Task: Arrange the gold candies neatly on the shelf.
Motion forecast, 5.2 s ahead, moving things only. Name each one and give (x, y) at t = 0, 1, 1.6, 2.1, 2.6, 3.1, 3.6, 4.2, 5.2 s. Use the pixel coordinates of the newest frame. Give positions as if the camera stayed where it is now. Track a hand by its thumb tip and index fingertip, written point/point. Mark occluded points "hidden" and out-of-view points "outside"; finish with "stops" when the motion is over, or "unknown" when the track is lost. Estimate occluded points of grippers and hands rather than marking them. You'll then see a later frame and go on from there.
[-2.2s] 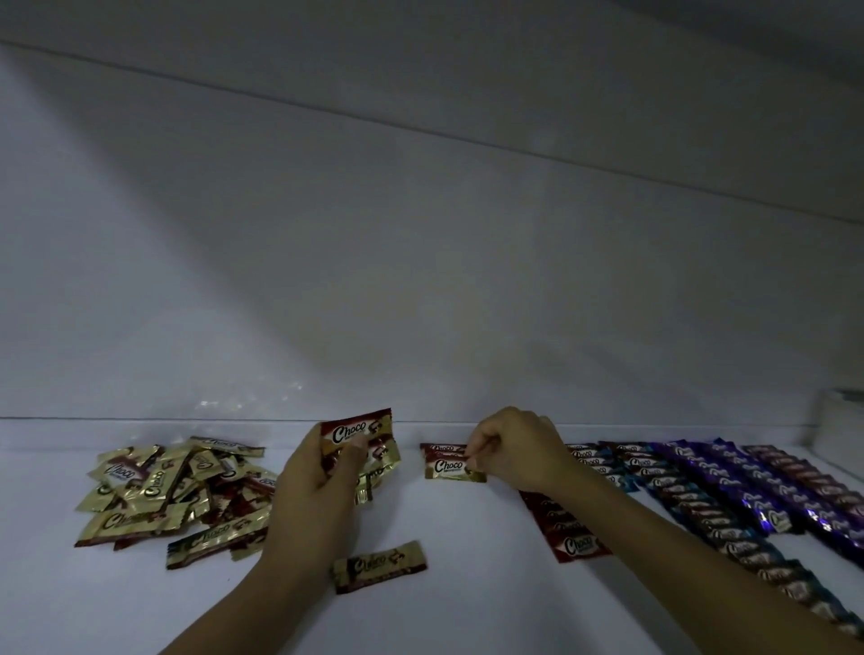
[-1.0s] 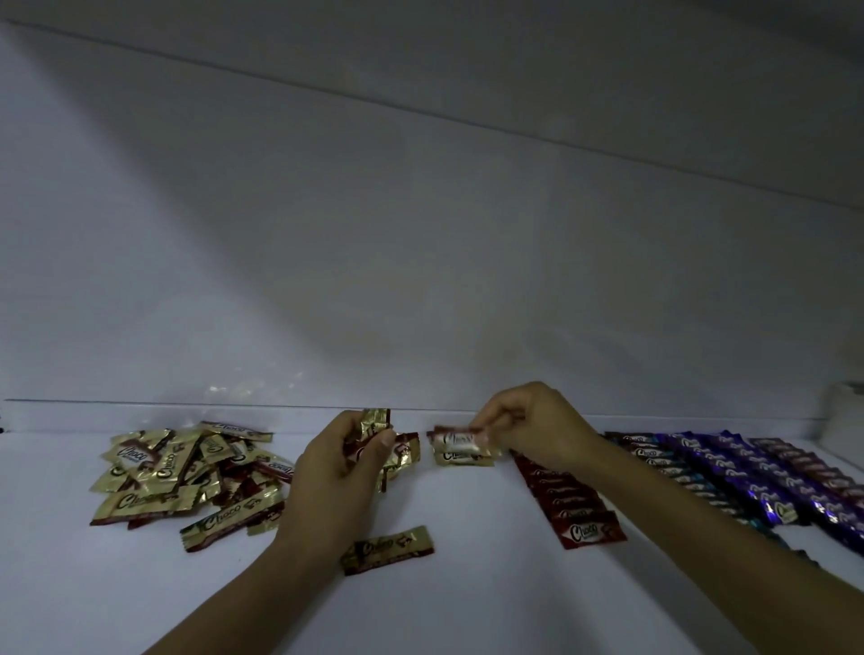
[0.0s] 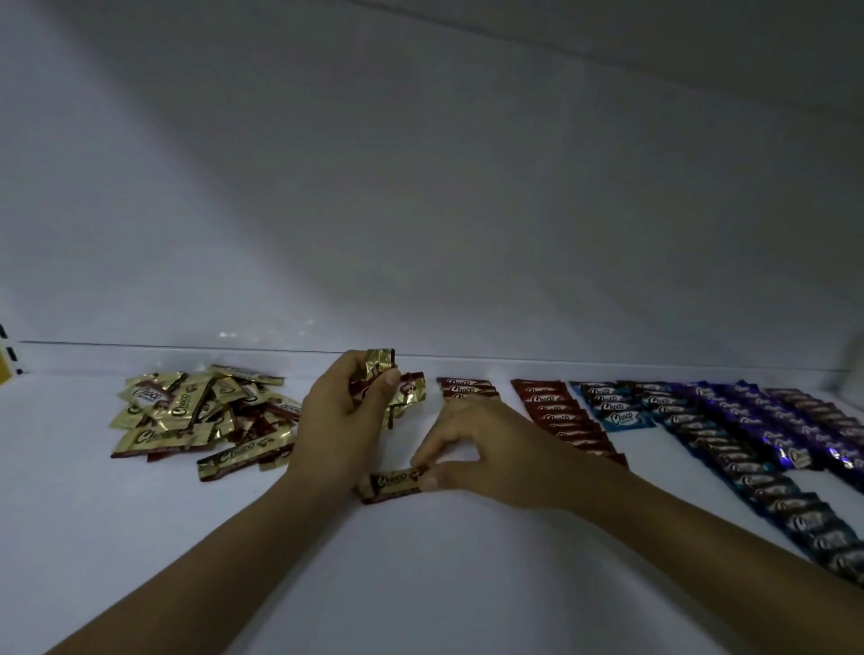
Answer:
small bunch of gold candies: (387, 384) (394, 386) (419, 410) (399, 396) stops
gold Choco candy packet: (394, 483) (474, 421) stops
gold Choco candy packet: hidden hidden (454, 372) (471, 448) (483, 434) stops
left hand: (392, 367)/(396, 376) (402, 375)/(407, 376) (421, 403)/(437, 385) (401, 386)/(414, 370) stops
right hand: (414, 477)/(407, 461) (478, 414)/(477, 394) (462, 357)/(462, 356) (502, 427)/(484, 436) (480, 432)/(483, 421) (475, 427)/(473, 405) (473, 422)/(472, 409) (475, 422)/(469, 399) (485, 399)/(483, 403)

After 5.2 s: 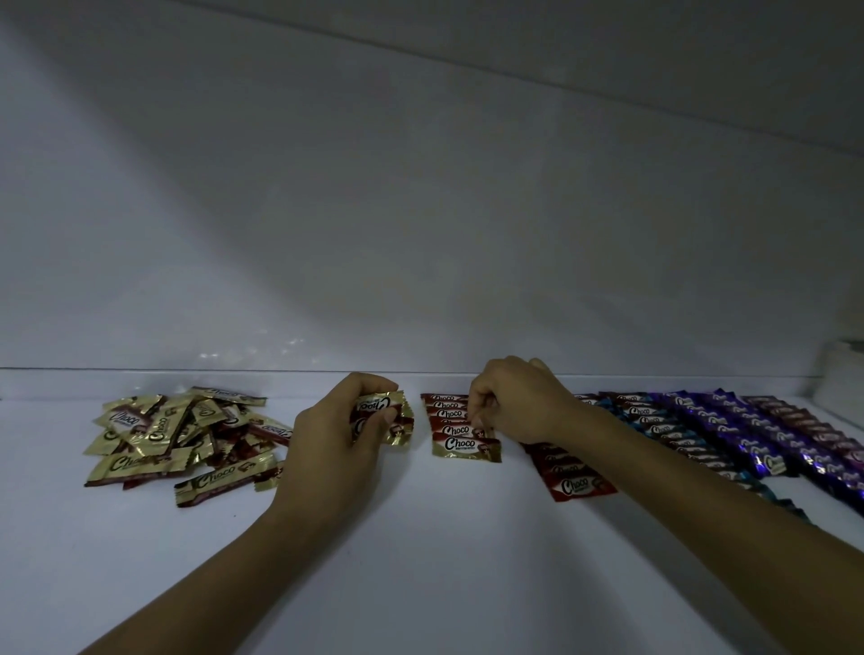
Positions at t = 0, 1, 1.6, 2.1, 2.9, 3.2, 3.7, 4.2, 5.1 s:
small bunch of gold candies: (383, 416) (385, 416) (413, 445) (395, 428) (396, 429) (394, 429) (396, 427) (388, 435) (397, 439)
gold Choco candy packet: hidden hidden (413, 426) (509, 390) (462, 451) stops
gold Choco candy packet: hidden hidden hidden hidden hidden hidden hidden (432, 414) (479, 460)
left hand: (387, 407)/(398, 393) (389, 408)/(399, 395) (427, 438)/(420, 365) (390, 410)/(402, 398) (388, 412)/(402, 401) (388, 412)/(401, 401) (391, 417)/(402, 399) (429, 440)/(430, 391) (435, 466)/(480, 434)
right hand: (469, 414)/(466, 418) (465, 440)/(456, 425) (411, 420)/(409, 416) (503, 386)/(496, 382) (461, 438)/(457, 415) (460, 439)/(454, 416) (463, 441)/(460, 425) (454, 425)/(451, 412) (473, 452)/(482, 447)

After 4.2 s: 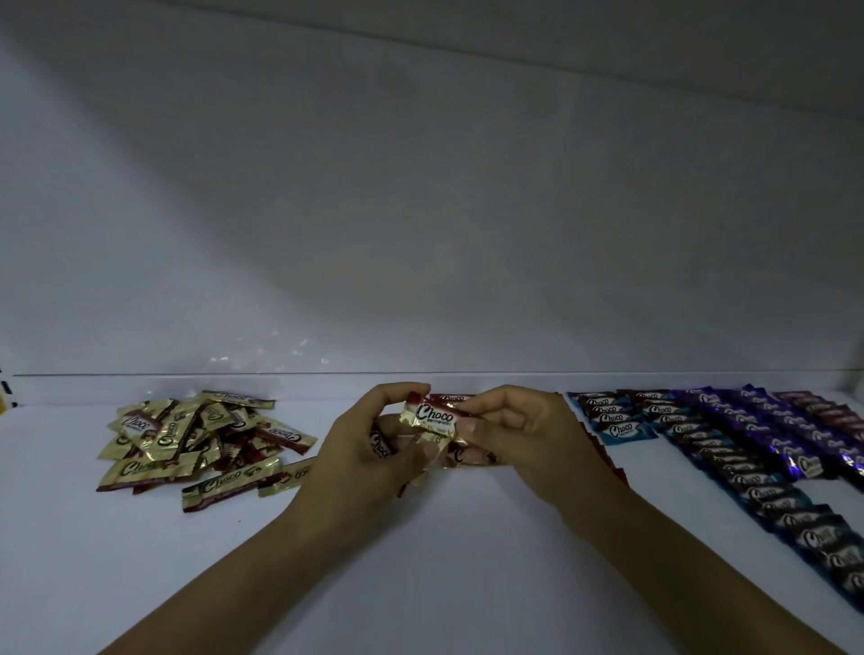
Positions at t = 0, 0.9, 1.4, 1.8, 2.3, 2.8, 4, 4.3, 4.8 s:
small bunch of gold candies: (391, 439) (401, 442) (406, 444) (376, 434) (372, 431) (371, 435) (371, 448) (368, 448) (431, 447)
gold Choco candy packet: (435, 417) (485, 464) (507, 478) (507, 478) (489, 473) (483, 468) (483, 468) hidden hidden
gold Choco candy packet: hidden hidden (434, 443) (438, 419) (420, 414) (438, 417) (488, 478) stops
gold Choco candy packet: hidden hidden hidden hidden hidden hidden hidden (374, 435) (423, 416)
gold Choco candy packet: hidden hidden hidden hidden hidden hidden hidden (365, 463) (436, 464)
left hand: (434, 443)/(434, 393) (442, 469)/(488, 436) (414, 447)/(432, 364) (415, 436)/(426, 425) (408, 430)/(408, 417) (420, 432)/(419, 444) (415, 418)/(427, 417) (313, 339)/(408, 364) (445, 415)/(465, 391)
right hand: (460, 427)/(457, 414) (482, 455)/(491, 449) (464, 448)/(462, 430) (471, 425)/(464, 429) (473, 472)/(478, 458) (464, 410)/(457, 413) (477, 465)/(485, 467) (401, 461)/(416, 424) (436, 419)/(422, 425)

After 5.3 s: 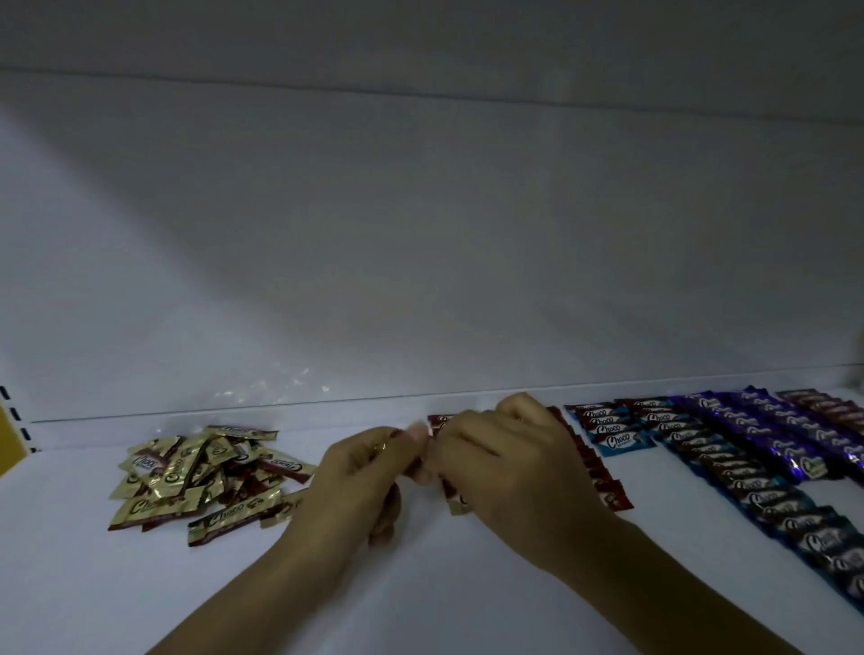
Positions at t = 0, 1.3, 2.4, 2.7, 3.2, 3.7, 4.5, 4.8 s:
gold Choco candy packet: (421, 452) (488, 505) stops
gold Choco candy packet: hidden hidden (428, 441) (496, 478) (492, 521) (492, 520) (500, 521) (500, 521)
left hand: (419, 427)/(429, 473) (435, 485)/(444, 423) (424, 459)/(417, 452) (425, 493)/(427, 481) (480, 556)/(418, 438) (494, 546)/(441, 437) (366, 474)/(323, 399) (319, 463)/(299, 419)
right hand: (429, 456)/(436, 464) (492, 499)/(510, 487) (429, 439)/(409, 457) (494, 473)/(491, 472) (479, 514)/(469, 482) (475, 515)/(468, 482) (477, 442)/(470, 435) (371, 471)/(366, 470)

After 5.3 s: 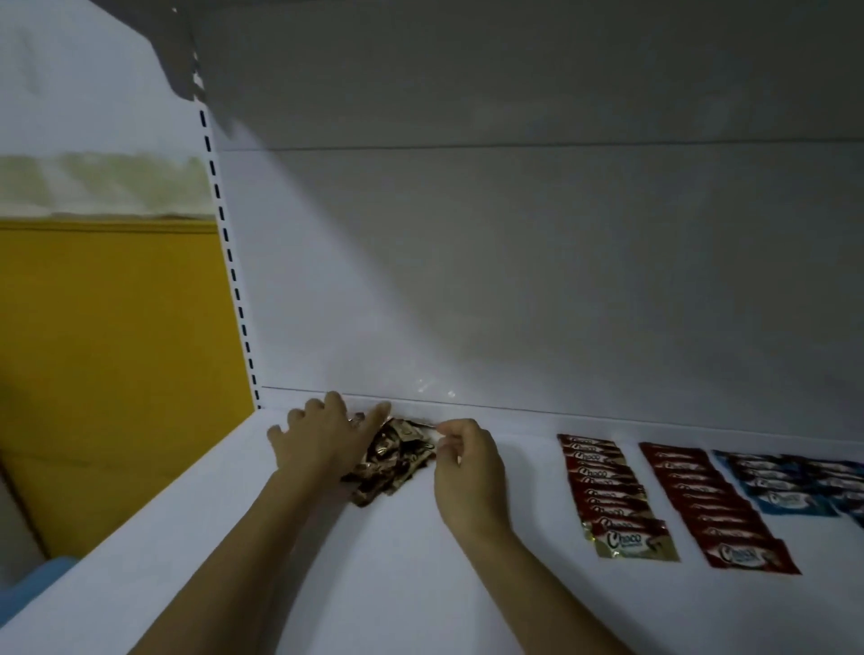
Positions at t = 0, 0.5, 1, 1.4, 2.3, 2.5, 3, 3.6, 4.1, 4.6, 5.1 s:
large bunch of gold candies: (385, 452) (397, 442) (404, 462) (343, 403) (557, 532) (546, 538) (527, 514) (533, 518) (537, 521) (540, 520) (546, 524)
gold Choco candy packet: hidden hidden hidden hidden (609, 477) (623, 493) (642, 587) (642, 593) (639, 559) (636, 555) (633, 556)
gold Choco candy packet: hidden hidden hidden hidden hidden hidden (550, 468) (556, 472) (559, 477) (560, 477) (568, 483)
left hand: (382, 401)/(337, 411) (439, 454)/(422, 424) (419, 440)/(417, 431) (347, 368)/(348, 375) (570, 475)/(578, 470) (556, 481)/(566, 482) (524, 456)/(526, 454) (528, 462)/(534, 459) (534, 465)/(541, 465) (532, 467)/(542, 466) (541, 471)/(550, 470)
right hand: (447, 437)/(435, 425) (447, 446)/(444, 415) (441, 445)/(437, 427) (435, 433)/(432, 448) (627, 467)/(621, 487) (653, 486)/(644, 506) (644, 594)/(668, 586) (650, 600)/(641, 567) (640, 555)/(647, 531) (634, 550)/(636, 522) (631, 550)/(635, 526)

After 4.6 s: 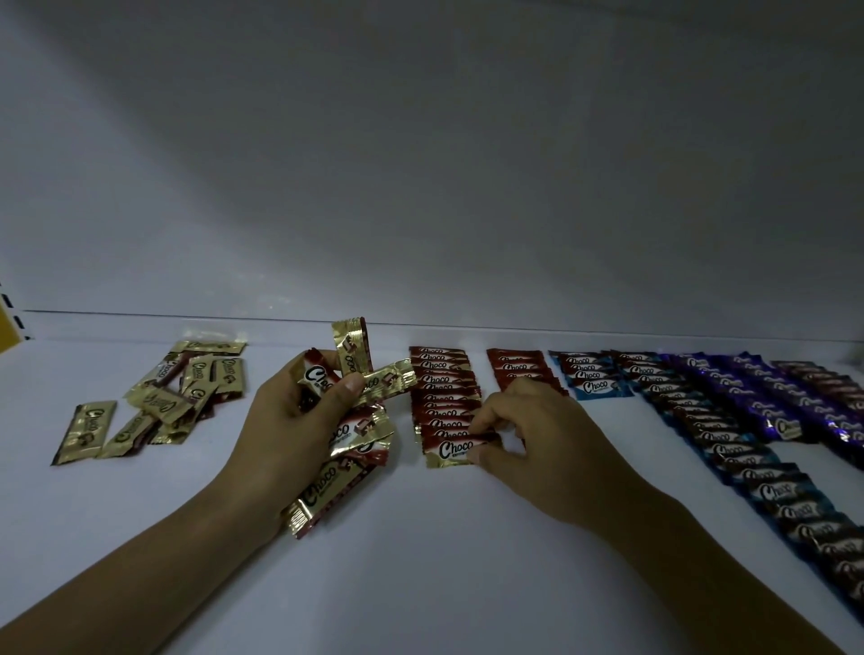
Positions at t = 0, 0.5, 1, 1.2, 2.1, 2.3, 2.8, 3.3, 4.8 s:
large bunch of gold candies: (347, 427) (351, 430) (358, 435) (356, 433) (348, 418) (358, 428) (372, 447) (353, 435) (350, 430)
gold Choco candy packet: (386, 382) (393, 387) (404, 392) (401, 389) (388, 373) (398, 385) (446, 392) (456, 424) (455, 464)
left hand: (356, 375)/(366, 373) (365, 378)/(373, 375) (377, 381)/(385, 379) (372, 378)/(380, 378) (362, 365)/(368, 363) (372, 377)/(380, 372) (397, 393)/(412, 390) (373, 379)/(384, 381) (371, 374)/(382, 381)
right hand: (458, 445)/(465, 419) (454, 446)/(464, 423) (470, 421)/(472, 405) (460, 432)/(463, 409) (433, 451)/(446, 407) (438, 451)/(452, 413) (468, 398)/(467, 406) (477, 394)/(476, 418) (444, 465)/(453, 429)

